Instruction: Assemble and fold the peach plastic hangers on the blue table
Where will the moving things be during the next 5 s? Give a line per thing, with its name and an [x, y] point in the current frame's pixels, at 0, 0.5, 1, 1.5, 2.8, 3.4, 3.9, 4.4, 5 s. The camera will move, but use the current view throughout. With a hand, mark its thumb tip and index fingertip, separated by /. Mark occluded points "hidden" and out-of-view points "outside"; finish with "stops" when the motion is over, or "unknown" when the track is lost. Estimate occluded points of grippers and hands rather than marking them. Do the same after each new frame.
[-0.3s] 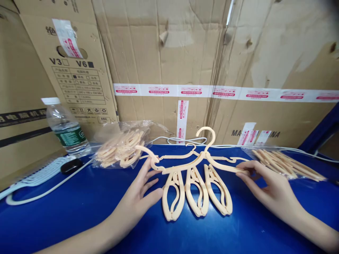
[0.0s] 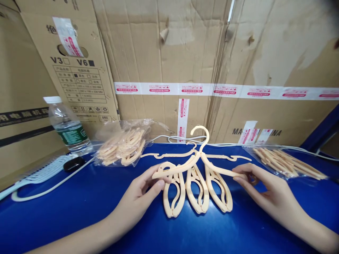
peach plastic folding hanger: [199, 155] [195, 164] [195, 164] [194, 162] [203, 232] [206, 225] [204, 214] [207, 222] [210, 230]
left hand: [165, 179]/[169, 170] [163, 173]/[166, 177] [164, 173]/[167, 175] [166, 176]/[168, 177] [187, 197]/[180, 195] [189, 222]/[193, 207] [192, 220]/[196, 192] outside/[206, 218] [198, 241]/[211, 207]
right hand: [237, 178]/[235, 175] [242, 176]/[232, 170] [245, 174]/[236, 164] [241, 175]/[235, 163] [235, 226]/[211, 206] outside/[214, 216] [243, 250]/[215, 216] outside/[214, 215] outside/[215, 218]

